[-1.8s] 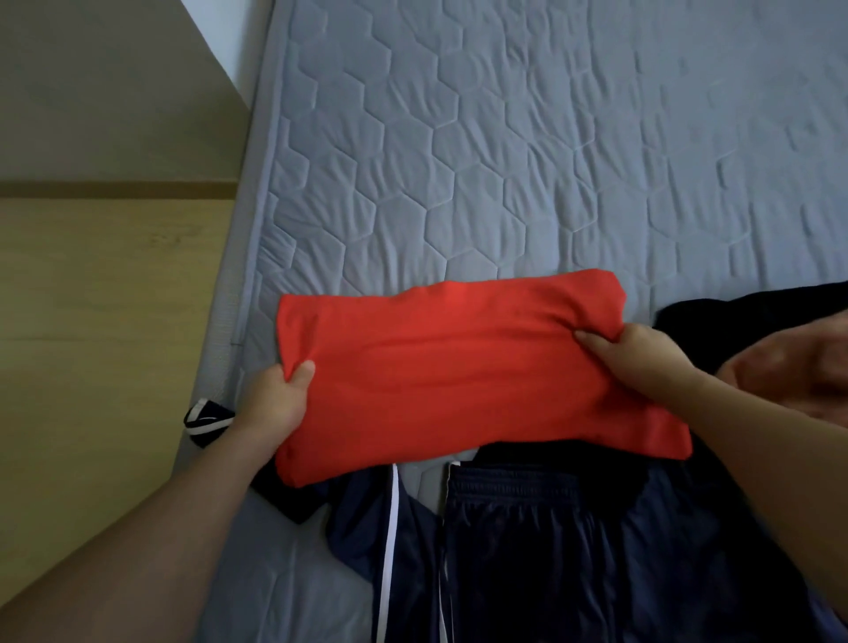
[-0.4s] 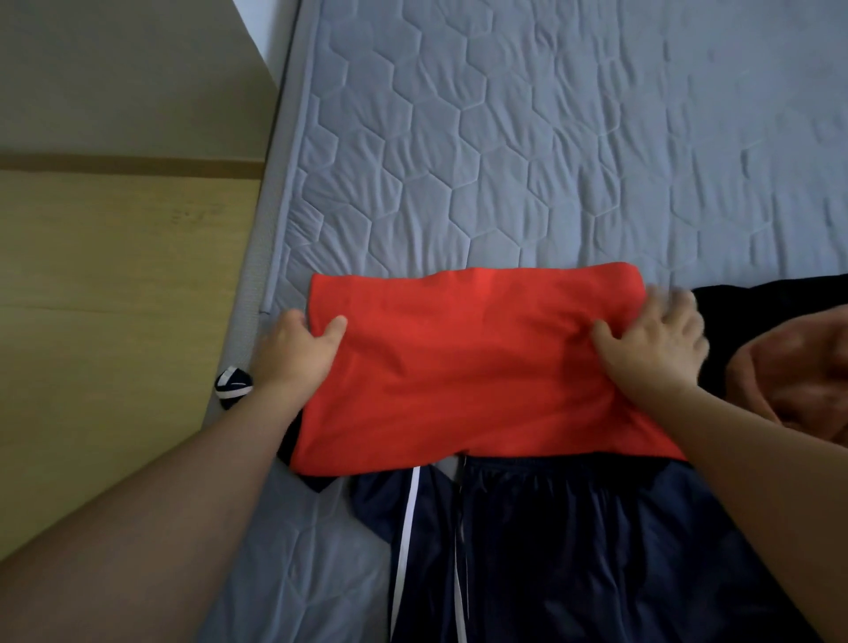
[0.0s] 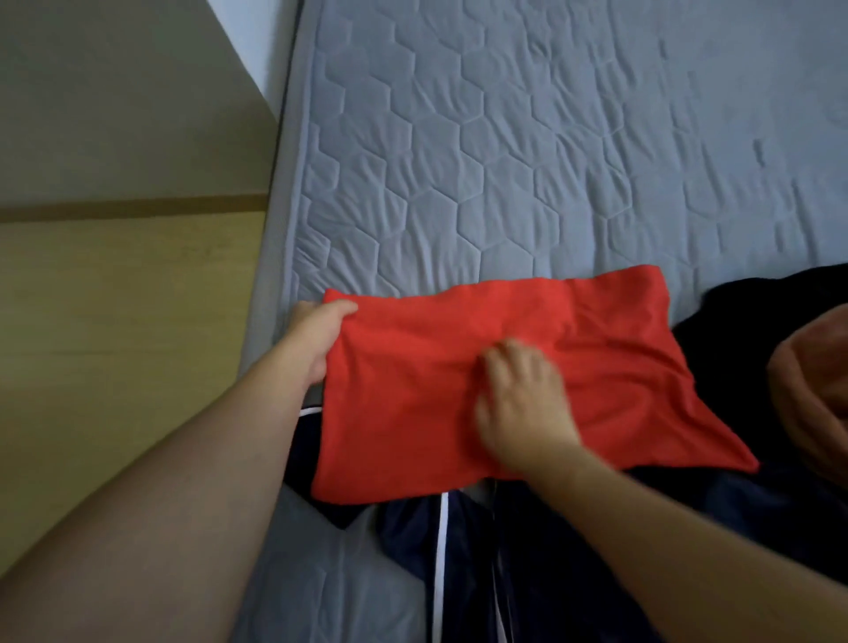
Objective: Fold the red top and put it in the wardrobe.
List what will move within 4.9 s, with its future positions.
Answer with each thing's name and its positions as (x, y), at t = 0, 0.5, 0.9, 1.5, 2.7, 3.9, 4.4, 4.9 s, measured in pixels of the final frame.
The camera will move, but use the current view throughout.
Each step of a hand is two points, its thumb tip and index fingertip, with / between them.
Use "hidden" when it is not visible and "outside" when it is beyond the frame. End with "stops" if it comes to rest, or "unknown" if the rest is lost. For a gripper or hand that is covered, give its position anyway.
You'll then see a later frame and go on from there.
red top: (497, 378) (510, 380) (548, 378) (584, 375) (579, 372) (547, 356) (480, 373) (522, 337)
left hand: (359, 311)/(358, 313) (364, 311)/(360, 319) (424, 286)/(423, 286) (538, 281)/(512, 300) (522, 284)/(501, 279) (515, 288)/(518, 295) (467, 305)/(438, 307) (464, 295)/(442, 280)
right hand: (484, 403)/(490, 350) (397, 469)/(397, 436) (440, 464)/(428, 467) (574, 429)/(565, 419) (600, 469)/(598, 494) (500, 481)/(510, 455) (502, 438)/(540, 416) (591, 357)/(589, 354)

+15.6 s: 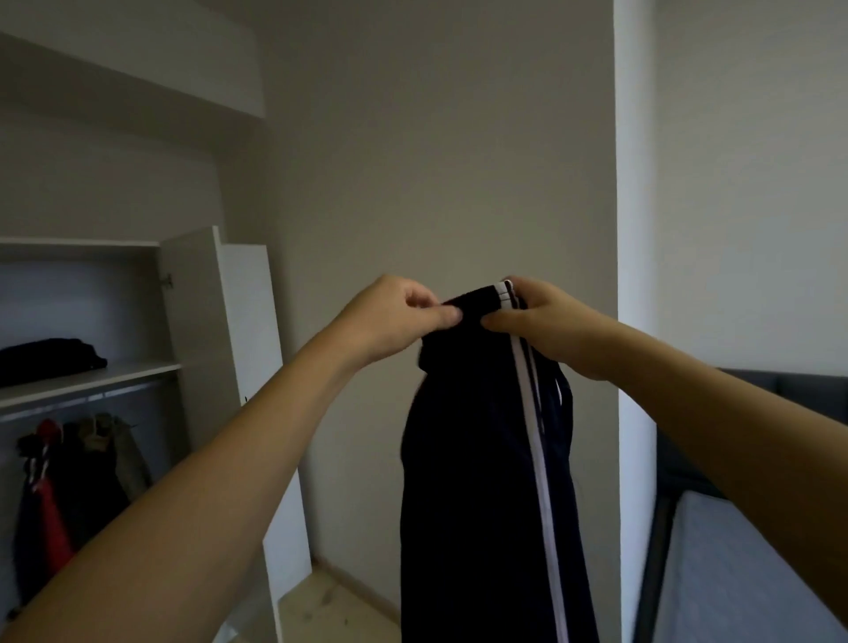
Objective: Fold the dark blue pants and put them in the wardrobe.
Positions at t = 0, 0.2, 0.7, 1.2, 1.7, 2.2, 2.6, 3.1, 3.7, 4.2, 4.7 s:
dark blue pants with white stripes: (488, 477) (510, 482) (527, 492) (492, 543) outside outside outside outside outside outside outside
left hand: (457, 311)/(443, 325) (452, 327)/(440, 333) (456, 313)/(439, 324) (451, 372)/(464, 392) (762, 586)/(740, 599) outside outside outside outside outside outside
right hand: (484, 316)/(479, 312) (504, 325)/(494, 324) (526, 327)/(520, 302) (522, 380)/(507, 372) outside outside outside outside outside outside outside

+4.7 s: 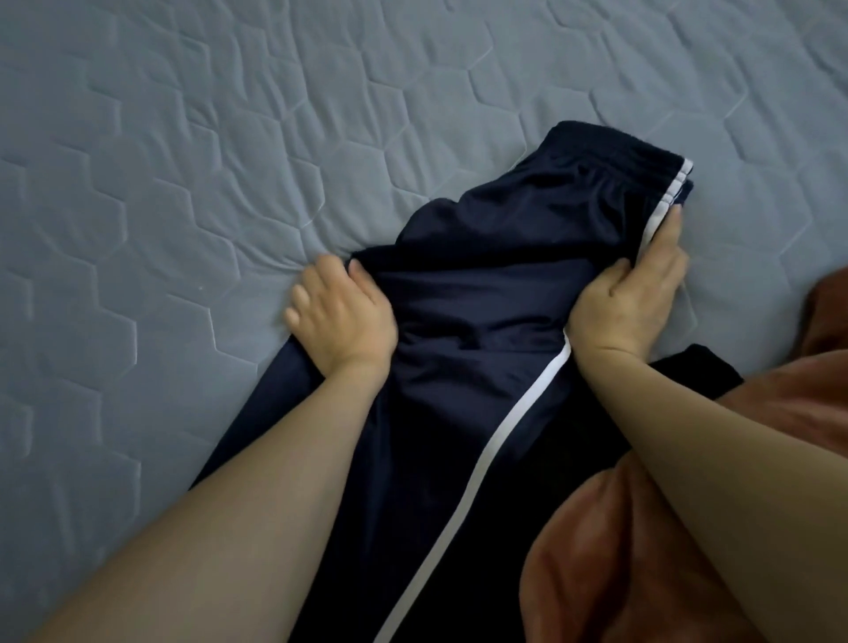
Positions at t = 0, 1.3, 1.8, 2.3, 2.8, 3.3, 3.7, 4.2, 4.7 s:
dark blue pants with white stripes: (444, 398) outside outside outside outside outside (234, 633) (280, 579) (189, 558)
left hand: (349, 267)/(342, 280) outside outside outside outside outside (201, 374)/(231, 368) (272, 467)/(240, 445) (71, 572)/(81, 535)
right hand: (628, 266)/(684, 209) outside outside outside outside outside (375, 543)/(359, 562) (415, 479)/(449, 471) (244, 497)/(326, 469)

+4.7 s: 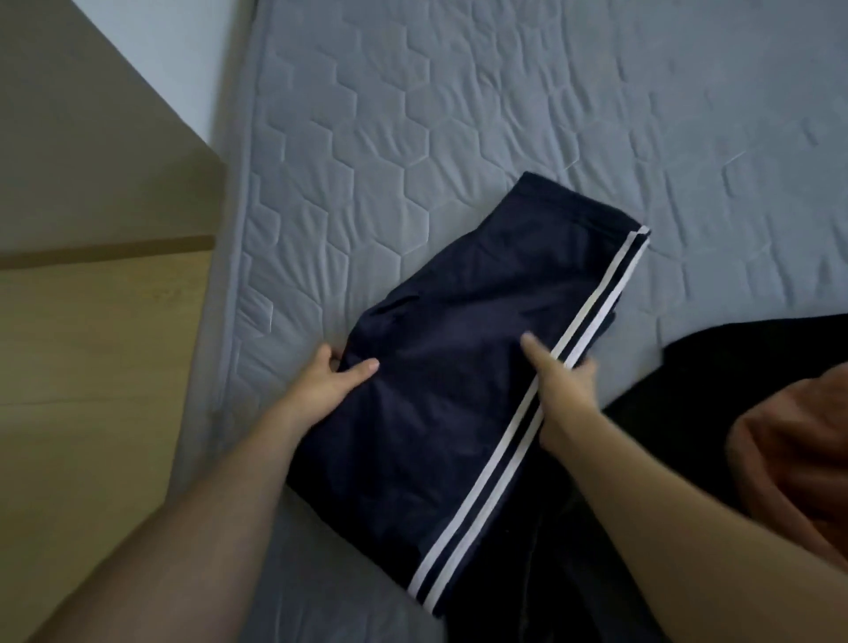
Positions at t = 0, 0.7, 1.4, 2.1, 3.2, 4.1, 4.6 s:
dark blue pants with white stripes: (457, 378) (445, 384) (300, 570) (369, 491) (354, 521) (336, 542) (350, 470)
left hand: (386, 363)/(356, 355) (336, 425)/(343, 414) (104, 638)/(145, 601) (316, 396)/(305, 386) (241, 636)/(288, 553) (250, 593)/(255, 585) (296, 419)/(298, 411)
right hand: (528, 335)/(560, 343) (431, 482)/(445, 473) outside (444, 457)/(470, 437) (372, 639)/(392, 576) (400, 604)/(392, 586) (422, 417)/(425, 418)

